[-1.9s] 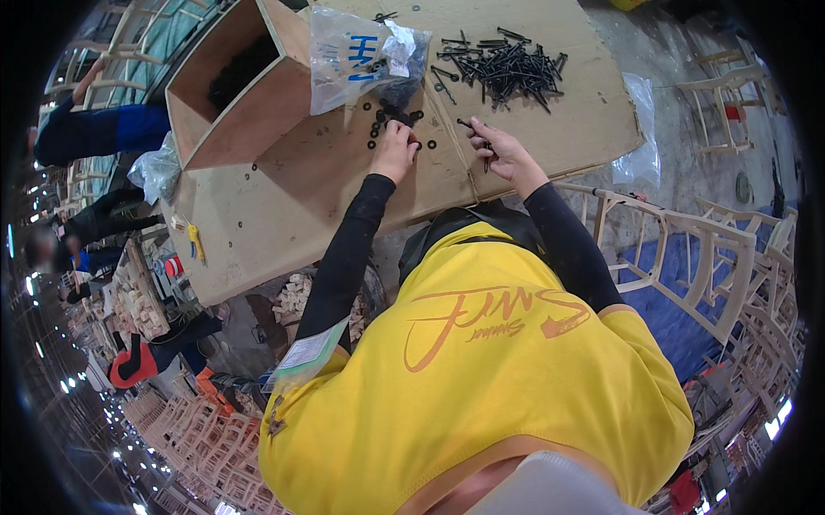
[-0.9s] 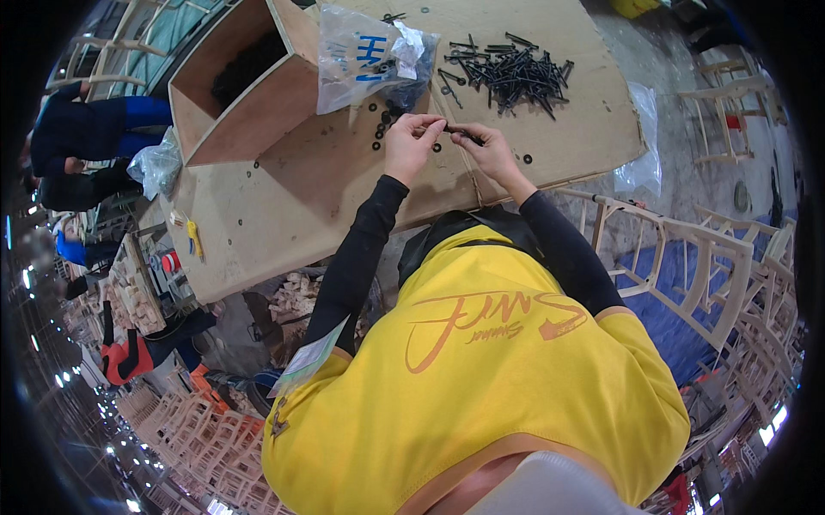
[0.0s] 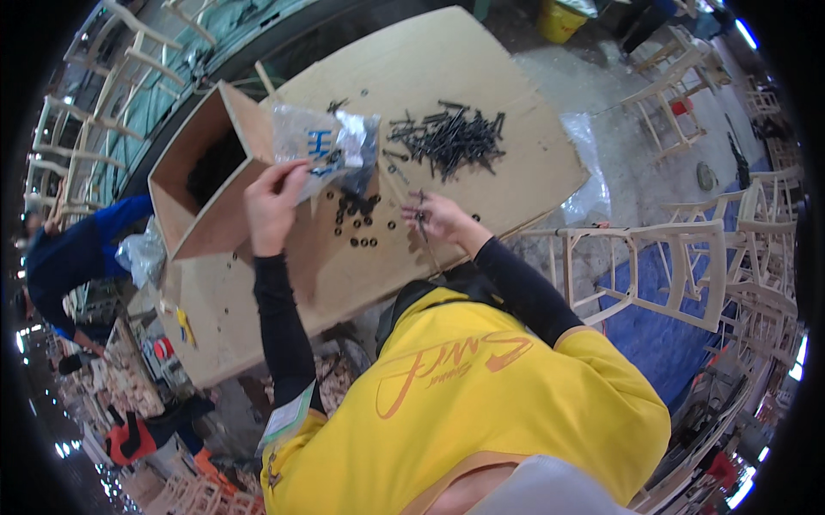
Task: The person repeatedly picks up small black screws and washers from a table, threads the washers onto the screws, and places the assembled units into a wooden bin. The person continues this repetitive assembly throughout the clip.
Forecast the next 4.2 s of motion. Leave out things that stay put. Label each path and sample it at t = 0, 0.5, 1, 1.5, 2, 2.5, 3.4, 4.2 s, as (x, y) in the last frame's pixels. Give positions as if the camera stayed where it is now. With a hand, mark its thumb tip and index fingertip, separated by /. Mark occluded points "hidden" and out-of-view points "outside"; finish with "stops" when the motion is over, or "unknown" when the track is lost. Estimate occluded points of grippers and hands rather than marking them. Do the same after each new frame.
bunch of black screws: (421, 215) (432, 211) (410, 223) (403, 219) (404, 217) (408, 226) (405, 223) (402, 215)
black washer: hidden hidden (346, 232) (373, 218) (378, 219) (381, 215) (378, 211) (368, 202)
black screw: hidden hidden (393, 217) (385, 219) (385, 218) (380, 216) (379, 212) (362, 206)
left hand: (296, 170)/(296, 164) (364, 231)/(362, 215) (352, 233)/(348, 225) (368, 220)/(369, 212) (379, 226)/(377, 217) (381, 223)/(377, 211) (377, 221)/(375, 209) (368, 214)/(363, 199)
right hand: (416, 203)/(410, 193) (428, 190)/(417, 191) (402, 221)/(398, 220) (391, 224)/(387, 219) (390, 223)/(385, 218) (387, 215)/(382, 219) (385, 213)/(382, 218) (391, 204)/(391, 214)

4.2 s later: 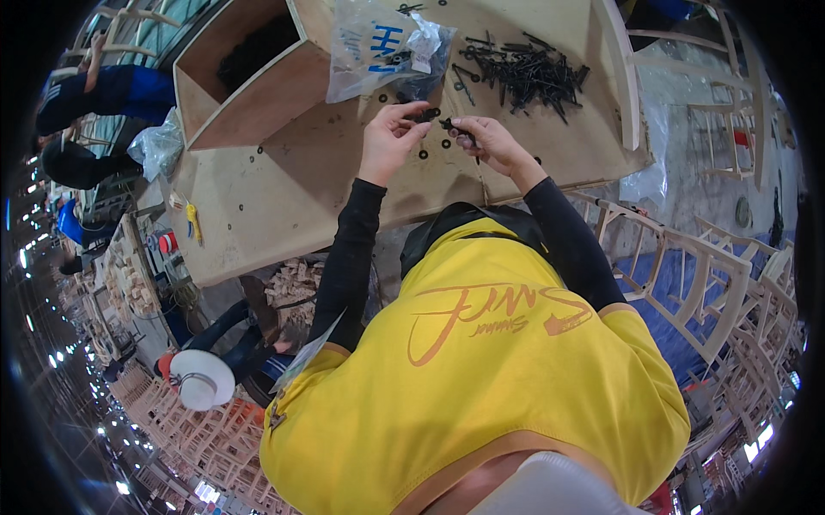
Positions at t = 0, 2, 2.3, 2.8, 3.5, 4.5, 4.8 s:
handful of black screws: hidden hidden (520, 90) (513, 93) (491, 121) (473, 121) (474, 123)
left hand: (428, 126)/(426, 109) (326, 55)/(319, 45) (395, 116)/(390, 103) (422, 145)/(417, 135) (447, 119)/(446, 116) (454, 113)/(452, 113) (455, 124)/(452, 117)
right hand: (455, 121)/(452, 132) (500, 104)/(497, 82) (530, 99)/(510, 75) (521, 98)/(516, 82) (489, 115)/(481, 109) (468, 121)/(461, 109) (471, 121)/(464, 110)

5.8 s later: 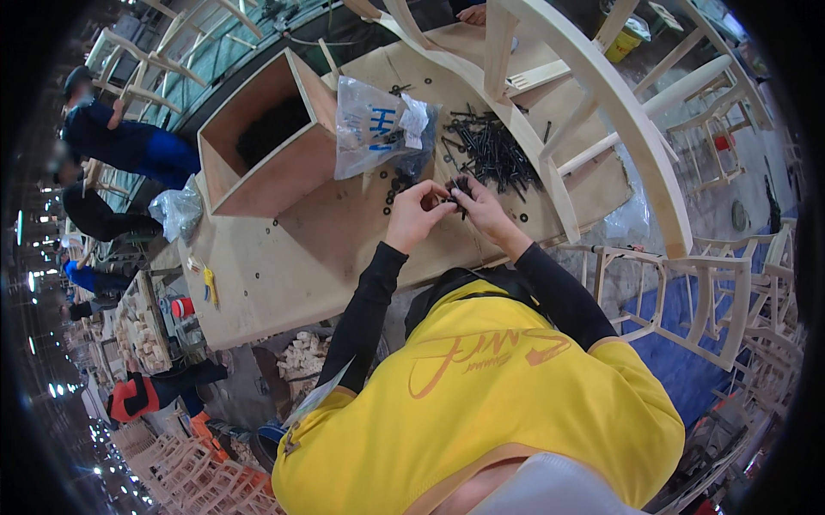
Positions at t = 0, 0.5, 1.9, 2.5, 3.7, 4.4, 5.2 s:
handful of black screws: (460, 193) (455, 197) (467, 207) (462, 203) (461, 199) (472, 203) (462, 214)
black screw with washer: hidden hidden hidden (453, 193) (398, 159) (278, 113) hidden
left hand: (452, 206)/(445, 202) (452, 209)/(445, 203) (403, 172)/(407, 166) (446, 189)/(447, 186) (394, 154)/(387, 153) (264, 118)/(256, 120) (420, 203)/(422, 198)
right hand: (454, 190)/(448, 183) (449, 194)/(444, 186) (465, 189)/(454, 195) (457, 194)/(451, 203) (453, 203)/(444, 199) (466, 193)/(458, 189) (451, 212)/(448, 211)

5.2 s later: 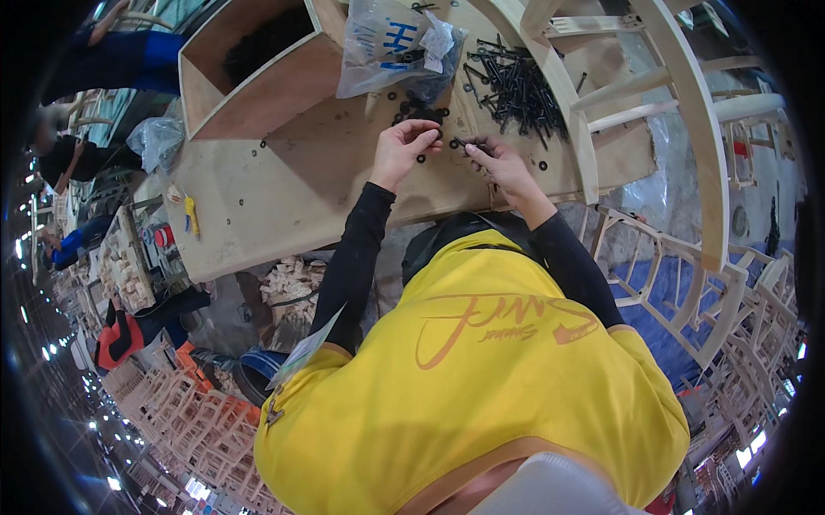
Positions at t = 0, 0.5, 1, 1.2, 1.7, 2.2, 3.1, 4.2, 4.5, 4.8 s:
black screw: (464, 143) (460, 140) (458, 141) (405, 78) (324, 55) hidden hidden hidden hidden hidden
black washer: (438, 134) (450, 133) (457, 140) (427, 118) (332, 61) hidden hidden hidden hidden hidden
black washer: hidden hidden hidden hidden (421, 137) (421, 149) (457, 142) hidden hidden hidden
black washer: hidden hidden hidden hidden hidden hidden hidden (418, 137) (451, 144) (479, 149)
left hand: (433, 132)/(436, 128) (443, 133)/(447, 126) (450, 142)/(449, 134) (391, 91)/(388, 82) (307, 40)/(297, 38) (416, 152)/(415, 143) (451, 138)/(448, 132) (418, 145)/(417, 133) (443, 145)/(441, 140) (477, 153)/(475, 146)
right hand: (469, 148)/(464, 146) (462, 144)/(455, 140) (466, 142)/(455, 139) (477, 139)/(465, 131) (489, 145)/(480, 130) (483, 139)/(474, 135) (464, 149)/(458, 142) (492, 136)/(479, 130) stops

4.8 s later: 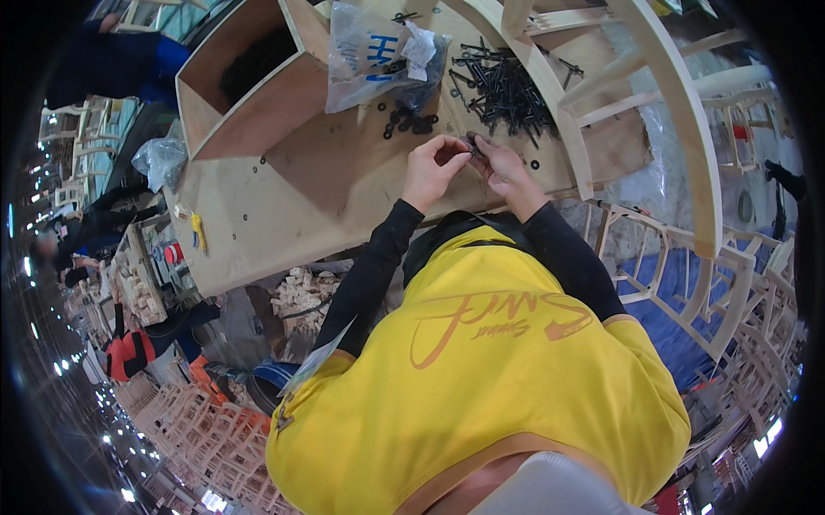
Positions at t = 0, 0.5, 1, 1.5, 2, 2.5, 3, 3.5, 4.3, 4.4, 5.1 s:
handful of black screws: (476, 149) (472, 147) (454, 159) hidden hidden hidden hidden hidden hidden hidden hidden
sealed plastic bag of black screws: hidden hidden hidden hidden hidden hidden (613, 195) (528, 200) (263, 216) (273, 208) (296, 205)
black screw: hidden hidden hidden hidden hidden hidden hidden hidden (393, 166) (393, 166) (413, 162)
left hand: (466, 156)/(464, 149) (468, 158)/(464, 151) (460, 154)/(462, 147) (244, 54)/(231, 48) (399, 156)/(398, 148) (407, 166)/(409, 158) (556, 190)/(551, 141) (521, 186)/(513, 166) (281, 254)/(276, 250) (266, 247)/(259, 243) (394, 135)/(389, 125)
right hand: (480, 137)/(469, 135) (475, 137)/(464, 135) (452, 142)/(440, 144) (489, 120)/(508, 86) (490, 121)/(509, 88) (493, 126)/(496, 100) (605, 228)/(601, 214) (562, 235)/(543, 211) (327, 213)/(324, 216) (325, 203)/(328, 196) (412, 168)/(421, 155)

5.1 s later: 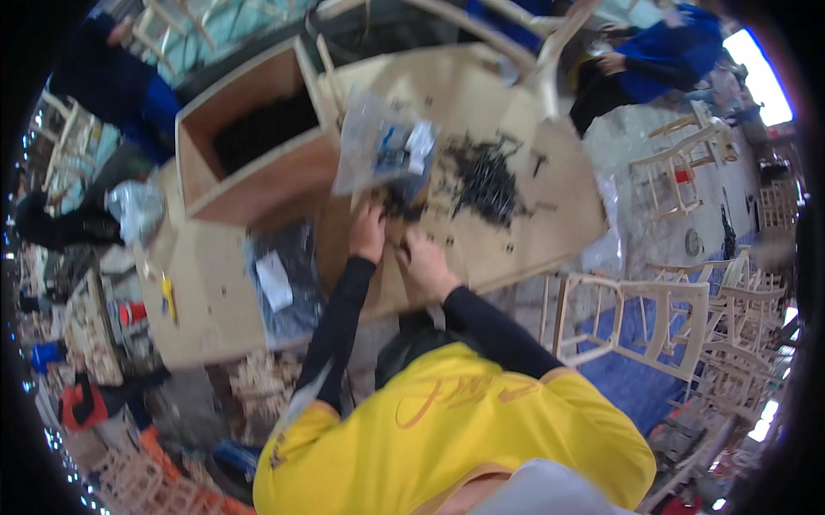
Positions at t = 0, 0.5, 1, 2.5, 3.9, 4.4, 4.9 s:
black screw: (405, 247) (444, 240) (459, 236) (387, 169) hidden hidden hidden
handful of black screws: hidden hidden hidden hidden (488, 193) (510, 189) (505, 193)
left hand: (381, 220)/(378, 210) (383, 219)/(381, 215) (420, 223)/(425, 217) (367, 157)/(360, 153) (421, 251)/(423, 241) (407, 259)/(411, 245) (419, 238)/(419, 236)
right hand: (400, 254)/(408, 241) (435, 241)/(438, 226) (462, 222)/(458, 219) (457, 225)/(461, 212) (488, 206)/(493, 180) (504, 188)/(510, 178) (514, 177)/(506, 173)

